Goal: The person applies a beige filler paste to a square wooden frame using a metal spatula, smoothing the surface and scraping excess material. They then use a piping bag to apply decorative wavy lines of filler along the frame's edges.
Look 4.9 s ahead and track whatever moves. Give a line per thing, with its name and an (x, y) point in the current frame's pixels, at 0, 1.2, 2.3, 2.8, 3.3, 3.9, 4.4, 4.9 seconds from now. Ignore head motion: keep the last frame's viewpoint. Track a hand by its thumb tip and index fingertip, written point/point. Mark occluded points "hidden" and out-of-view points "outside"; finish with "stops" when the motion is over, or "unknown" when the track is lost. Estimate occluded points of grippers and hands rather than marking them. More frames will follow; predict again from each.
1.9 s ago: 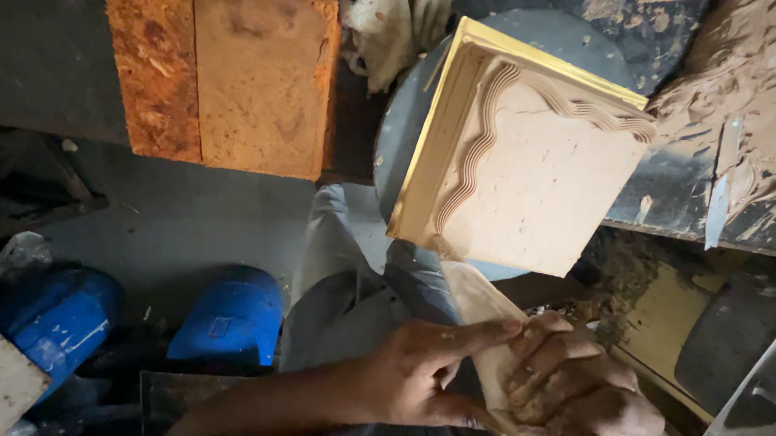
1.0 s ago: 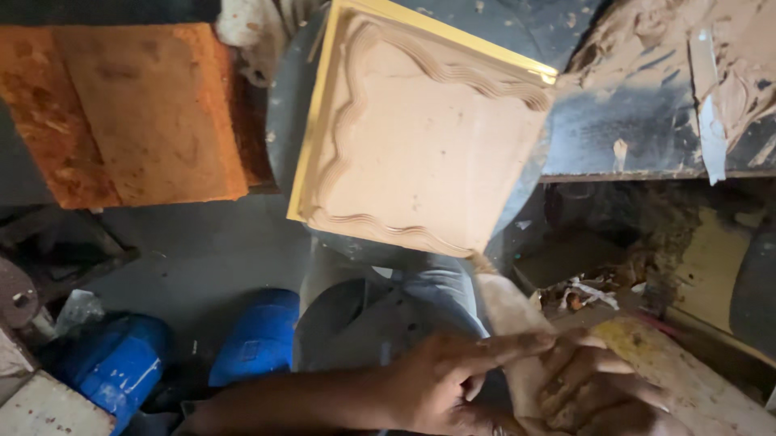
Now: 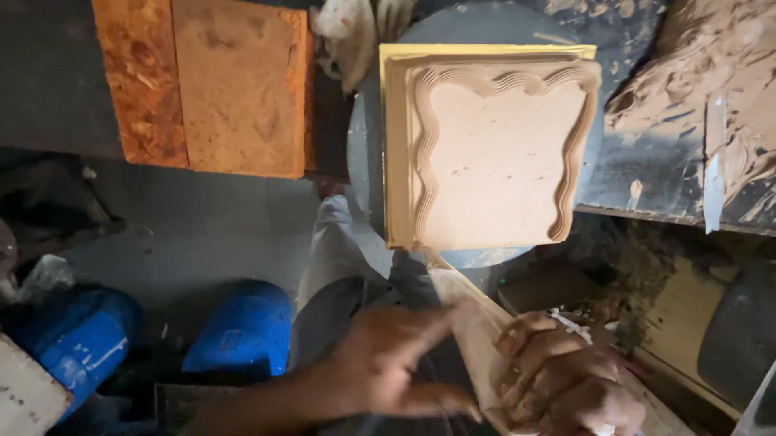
square beige frosted cake on gold board: (500, 151) (500, 151) (500, 151) (500, 151) (500, 151) (444, 104) (463, 101) (463, 101)
round grey turntable: (475, 136) (475, 136) (475, 136) (475, 136) (475, 136) (434, 99) (456, 103) (456, 103)
piping bag: (485, 333) (583, 340) (426, 298) (388, 265) (461, 289) (479, 315) (399, 289) (416, 279)
left hand: (448, 407)/(440, 312) (576, 432)/(601, 339) (402, 386)/(426, 303) (371, 343)/(374, 277) (422, 367)/(454, 310) (331, 190)/(330, 199) (327, 225)/(302, 178) (372, 342)/(386, 295)
right hand: (535, 430)/(544, 414) (632, 434)/(630, 413) (452, 375)/(440, 376) (407, 345)/(403, 350) (477, 370)/(469, 370) (501, 370)/(479, 367) (453, 360)/(434, 358) (445, 347)/(432, 356)

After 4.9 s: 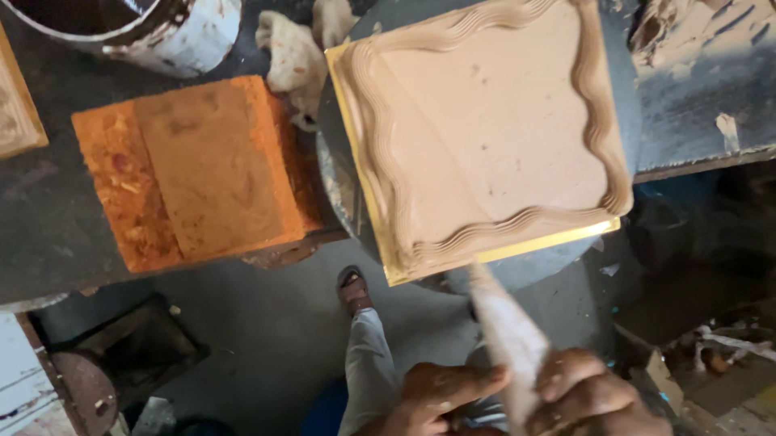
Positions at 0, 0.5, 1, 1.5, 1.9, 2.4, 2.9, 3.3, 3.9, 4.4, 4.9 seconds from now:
square beige frosted cake on gold board: (483, 136) (483, 136) (508, 111) (518, 116) (518, 116) (518, 116) (496, 103) (528, 75) stops
round grey turntable: (477, 139) (477, 139) (495, 119) (501, 127) (501, 127) (501, 127) (497, 108) (505, 89) stops
piping bag: (515, 345) (586, 330) (553, 333) (529, 324) (537, 326) (614, 327) (580, 323) (532, 299) (535, 301) (616, 292) (739, 94)
left hand: outside/(487, 374) (540, 387)/(548, 340) (393, 245)/(397, 248) (489, 361)/(485, 320) (505, 382)/(526, 355) (588, 386)/(595, 360) (392, 257)/(388, 268) (392, 257)/(385, 225) (510, 370)/(532, 321) (622, 368)/(636, 296) (435, 205)/(436, 209)
right hand: (587, 434)/outside (681, 412)/(661, 423) (681, 400)/(665, 407) (625, 401)/(613, 405) (639, 400)/(619, 402) (730, 407)/(686, 416) (696, 378)/(672, 388) (634, 376)/(610, 375) (579, 324)/(615, 338) (677, 364)/(676, 372) outside

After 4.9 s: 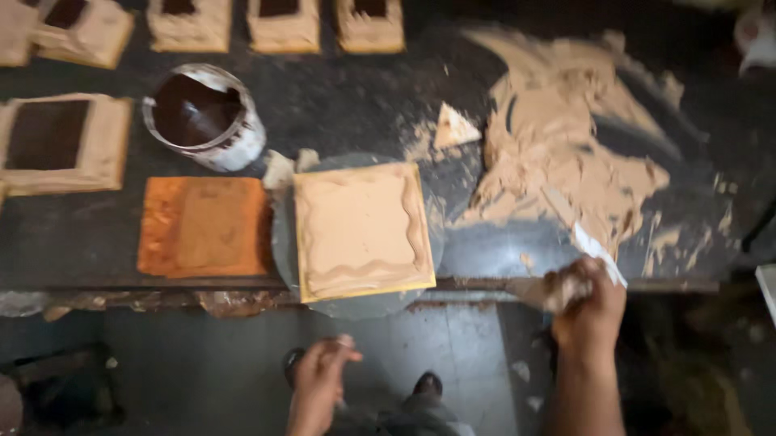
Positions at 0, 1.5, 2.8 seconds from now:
piping bag: (552, 292) (390, 136) (390, 136)
white bucket of chocolate: (206, 116) (201, 110) (275, 176)
left hand: (351, 342)/(354, 347) (196, 174)/(166, 163) (282, 276)/(246, 266)
right hand: (593, 269)/(585, 278) (549, 244)/(557, 226) (485, 331)/(491, 303)

